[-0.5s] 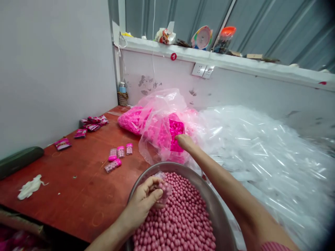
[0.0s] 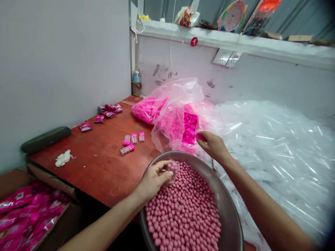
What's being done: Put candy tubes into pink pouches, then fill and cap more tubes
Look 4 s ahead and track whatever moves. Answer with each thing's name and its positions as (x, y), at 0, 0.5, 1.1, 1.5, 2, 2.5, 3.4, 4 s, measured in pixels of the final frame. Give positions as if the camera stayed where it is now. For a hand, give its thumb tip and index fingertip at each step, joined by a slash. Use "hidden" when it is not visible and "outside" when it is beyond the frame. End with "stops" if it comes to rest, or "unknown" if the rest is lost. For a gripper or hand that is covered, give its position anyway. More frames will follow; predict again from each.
clear candy tube: (171, 171) (178, 177) (181, 179) (179, 188) (173, 176) (174, 179) (144, 145) (156, 148)
pink tube cap: (200, 137) (184, 174) (190, 181) (187, 190) (179, 172) (182, 178) (149, 139) hidden
left hand: (175, 172)/(175, 164) (182, 185)/(185, 178) (181, 186)/(188, 179) (180, 193)/(191, 187) (176, 178)/(180, 170) (178, 181)/(183, 174) (147, 146)/(144, 138) (169, 167)/(171, 160)
right hand: (197, 140)/(195, 136) (188, 179)/(186, 184) (193, 186)/(189, 176) (189, 196)/(188, 198) (199, 188)/(195, 173) (201, 184)/(196, 175) (226, 176)/(222, 172) (230, 180)/(225, 169)

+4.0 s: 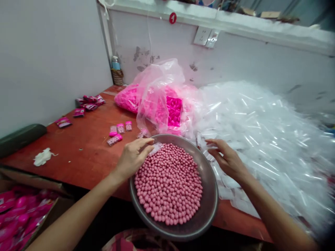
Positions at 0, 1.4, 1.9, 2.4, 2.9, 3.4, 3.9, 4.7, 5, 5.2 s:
clear candy tube: (208, 148) (174, 176) (174, 176) (174, 176) (174, 176) hidden hidden (171, 177) (171, 170) (169, 172)
handful of pink caps: hidden hidden (164, 114) (182, 126) (182, 162) (170, 155) stops
left hand: (152, 147)/(154, 141) (175, 108)/(177, 105) (163, 105)/(160, 107) (181, 115)/(180, 115) (181, 156)/(189, 148) (164, 165)/(168, 160) (157, 165)/(161, 160) (157, 164)/(161, 158) (167, 176)/(172, 172) (166, 175)/(172, 169)
right hand: (208, 151)/(203, 143) (174, 112)/(173, 114) unknown

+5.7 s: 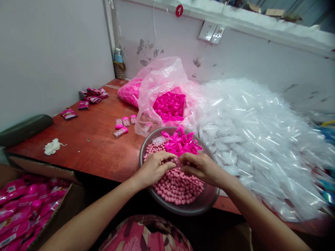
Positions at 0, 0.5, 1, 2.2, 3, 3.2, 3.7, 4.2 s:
clear candy tube: (176, 162) (161, 148) (173, 152) (174, 161) hidden hidden hidden (131, 132)
clear candy tube: (159, 140) (159, 140) (159, 140) (159, 140) (157, 141) (165, 145) (192, 158) (171, 167)
clear candy tube: hidden hidden hidden hidden hidden (141, 129) (148, 135) (160, 139)
pink tube cap: hidden (171, 153) (182, 147) (179, 160) hidden hidden hidden hidden
left hand: (174, 163)/(180, 161) (163, 143)/(164, 139) (172, 154)/(176, 149) (173, 161)/(179, 154) (127, 126)/(127, 120) (137, 134)/(138, 124) (151, 136)/(152, 134) (163, 140)/(164, 132)
right hand: (183, 167)/(182, 166) (174, 157)/(171, 154) (183, 152)/(183, 146) (183, 158)/(178, 153) (164, 140)/(158, 138) (164, 139)/(159, 136) (189, 162)/(188, 165) (173, 172)/(171, 175)

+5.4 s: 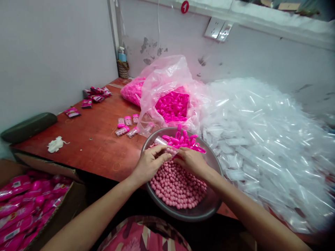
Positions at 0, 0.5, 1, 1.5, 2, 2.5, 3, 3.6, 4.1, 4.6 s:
clear candy tube: (171, 152) (171, 162) (169, 155) (174, 165) (161, 142) (134, 136) (133, 140) stops
clear candy tube: (161, 141) (161, 141) (161, 141) (161, 141) (165, 144) (169, 146) (173, 163) (180, 161) (181, 156) (166, 146)
pink tube cap: (177, 151) (178, 160) (175, 151) (180, 163) (166, 137) (138, 131) (138, 138) stops
left hand: (171, 155)/(175, 149) (174, 163)/(181, 159) (170, 156)/(176, 148) (174, 164)/(181, 157) (155, 143)/(157, 134) (129, 130)/(129, 122) (163, 149)/(165, 137) (177, 166)/(183, 163) (184, 159)/(188, 156) (169, 146)/(169, 141)
right hand: (174, 156)/(172, 154) (180, 165)/(180, 164) (183, 167)/(179, 152) (179, 162)/(168, 159) (173, 139)/(162, 143) (169, 150)/(168, 147) (170, 170)/(169, 169) (186, 167)/(182, 164) (205, 161)/(203, 160) (186, 158)/(186, 156)

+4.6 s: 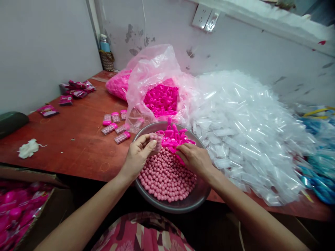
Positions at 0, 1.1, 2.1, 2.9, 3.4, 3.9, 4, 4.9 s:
clear candy tube: (155, 142) (165, 158) (155, 158) (107, 135) stops
clear candy tube: hidden hidden hidden hidden (191, 167) (156, 135) (158, 137) (158, 138)
clear candy tube: hidden hidden hidden hidden hidden (181, 164) (173, 165) (166, 161)
pink tube cap: (178, 151) (171, 156) (160, 157) (110, 139) stops
left hand: (158, 141)/(158, 136) (164, 160)/(173, 153) (161, 161)/(165, 153) (166, 144)/(166, 132) (190, 171)/(194, 164) (155, 137)/(155, 132) (156, 137)/(155, 133) (155, 141)/(157, 135)
right hand: (177, 152)/(177, 150) (172, 161)/(173, 161) (172, 155)/(168, 157) (235, 165)/(223, 156) (196, 175)/(193, 167) (188, 166)/(181, 163) (179, 168)/(177, 166) (167, 168)/(165, 170)

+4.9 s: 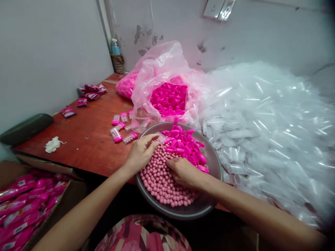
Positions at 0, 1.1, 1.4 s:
left hand: (157, 141)/(161, 135) (176, 164)/(174, 157) (176, 165)/(176, 158)
right hand: (171, 169)/(169, 171) (213, 168)/(206, 166) (190, 167)/(191, 168)

